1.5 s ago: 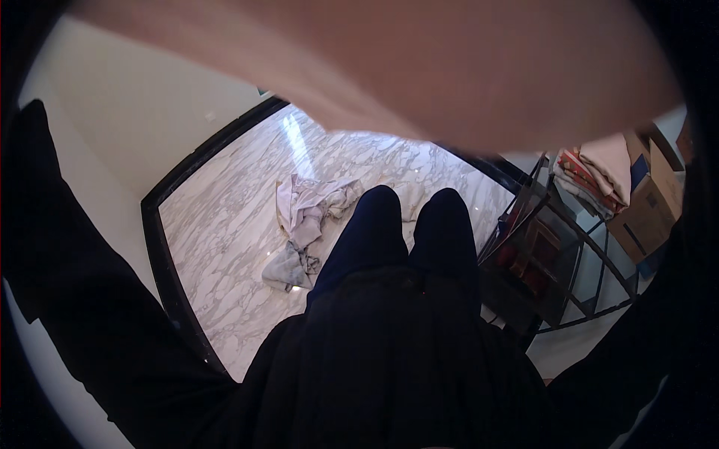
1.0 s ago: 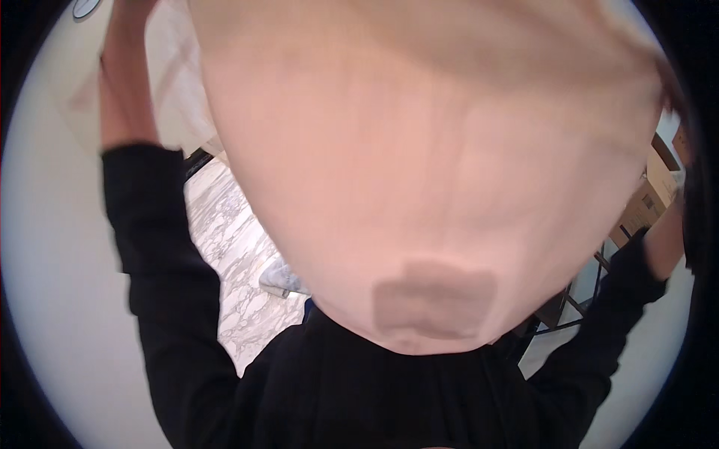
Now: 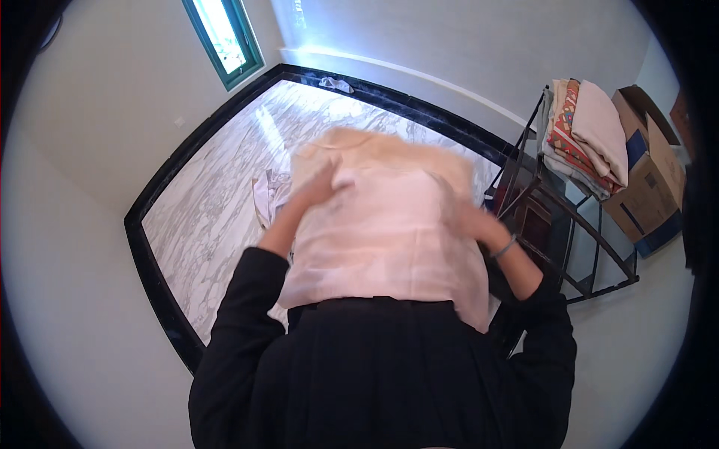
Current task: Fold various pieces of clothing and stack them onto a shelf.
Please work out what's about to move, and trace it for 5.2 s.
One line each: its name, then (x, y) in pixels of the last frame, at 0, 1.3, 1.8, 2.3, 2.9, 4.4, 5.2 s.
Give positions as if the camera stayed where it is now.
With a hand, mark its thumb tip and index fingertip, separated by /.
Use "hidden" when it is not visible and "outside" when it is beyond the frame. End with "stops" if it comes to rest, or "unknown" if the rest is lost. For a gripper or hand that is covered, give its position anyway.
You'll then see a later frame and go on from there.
pale pink garment with lace trim and straps: (384, 219) (389, 115) (395, 156) (400, 196) (382, 225) (387, 236) (361, 236)
left hand: (352, 184)/(338, 154) (282, 68)/(294, 52) unknown
right hand: (450, 221)/(452, 187) (502, 59)/(495, 51) unknown

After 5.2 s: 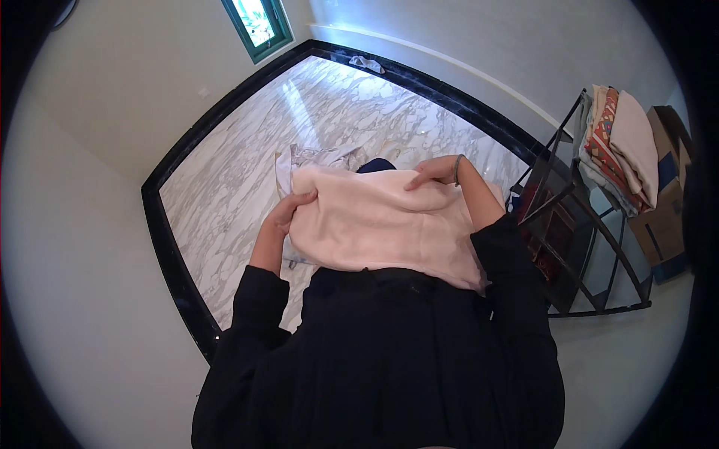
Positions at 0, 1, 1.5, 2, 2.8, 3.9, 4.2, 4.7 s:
pale pink garment with lace trim and straps: (388, 222) (491, 151) (409, 35) (405, 250) (418, 95) (418, 210) stops
left hand: (315, 191)/(329, 189) (352, 152)/(371, 121) outside (315, 286)/(345, 273) outside (374, 164)/(374, 141) (381, 177)/(375, 162) (414, 180)/(404, 159)

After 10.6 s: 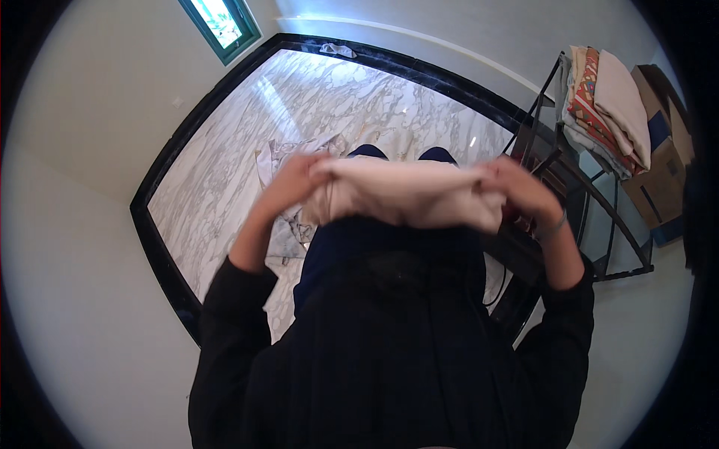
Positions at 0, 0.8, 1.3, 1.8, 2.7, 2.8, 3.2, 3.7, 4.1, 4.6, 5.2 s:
pale pink garment with lace trim and straps: (404, 191) (398, 112) (448, 172) (450, 200) (502, 144) (547, 81) (635, 88) (619, 114) (613, 112) stops
left hand: (333, 168)/(339, 160) outside/(363, 6) (429, 105)/(447, 111) (429, 173)/(431, 179) (469, 106)/(480, 115) (516, 31)/(526, 44) (614, 32)/(622, 47) (620, 85)/(610, 57) (621, 118)/(613, 92) (406, 141)/(408, 138) (341, 331)/(342, 332)
right hand: (481, 182)/(474, 186) outside (442, 74)/(433, 22) (421, 213)/(437, 178) (526, 124)/(503, 120) (583, 67)/(561, 62) (655, 71)/(649, 62) (639, 101)/(643, 92) (617, 103)/(628, 95) (653, 103)/(650, 91) (469, 182)/(474, 159)

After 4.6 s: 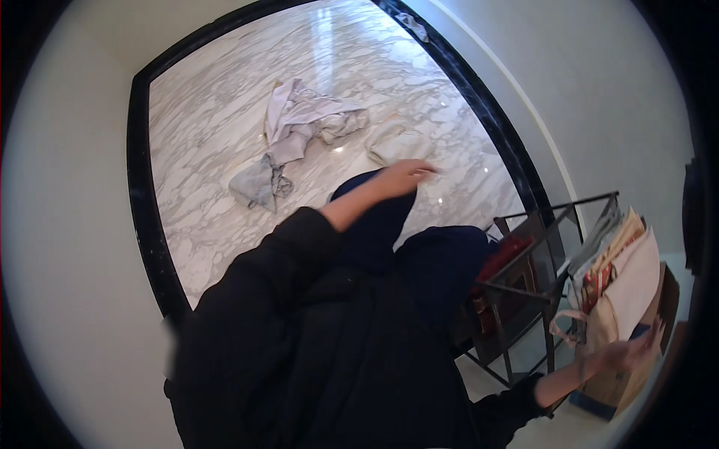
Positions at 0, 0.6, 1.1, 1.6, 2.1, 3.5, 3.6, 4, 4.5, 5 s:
maroon satin garment: hidden (290, 246) (290, 246) (287, 255) (281, 235) (440, 244) (446, 253) (417, 255) (383, 240) (419, 239)
left hand: (426, 175)/(430, 171) (273, 291)/(273, 292) (299, 283)/(300, 283) (305, 265)/(300, 268) (291, 250)/(287, 252) (388, 248)/(407, 223) (391, 235)/(402, 189) (329, 179)/(332, 161) (240, 121)/(251, 117) (275, 129)/(295, 132)
right hand: (650, 328)/(657, 315) (458, 246)/(477, 229) (474, 259)/(489, 245) (470, 264)/(480, 250) (457, 253)/(465, 238) (434, 237)/(446, 206) (445, 251)/(447, 219) (449, 258)/(437, 230) (417, 266)/(403, 240) (459, 259)/(452, 237)

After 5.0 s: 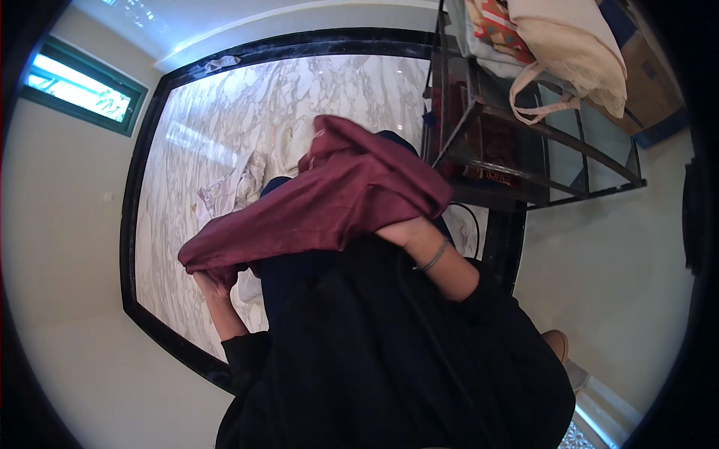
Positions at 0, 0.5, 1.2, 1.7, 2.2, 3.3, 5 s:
maroon satin garment: (331, 202) (276, 227) (303, 213) (309, 223) (298, 199) (218, 389) (309, 169)
left hand: (192, 251)/(206, 236) (201, 237)/(215, 221) (255, 221)/(243, 196) (263, 229)/(262, 211) (176, 248)/(165, 230) (158, 436)/(176, 447) (165, 156)/(173, 141)
right hand: (376, 175)/(354, 167) (340, 225)/(324, 189) (311, 199)/(303, 193) (336, 204)/(336, 192) (491, 113)/(495, 82) (629, 331)/(615, 332) (412, 17)/(391, 16)

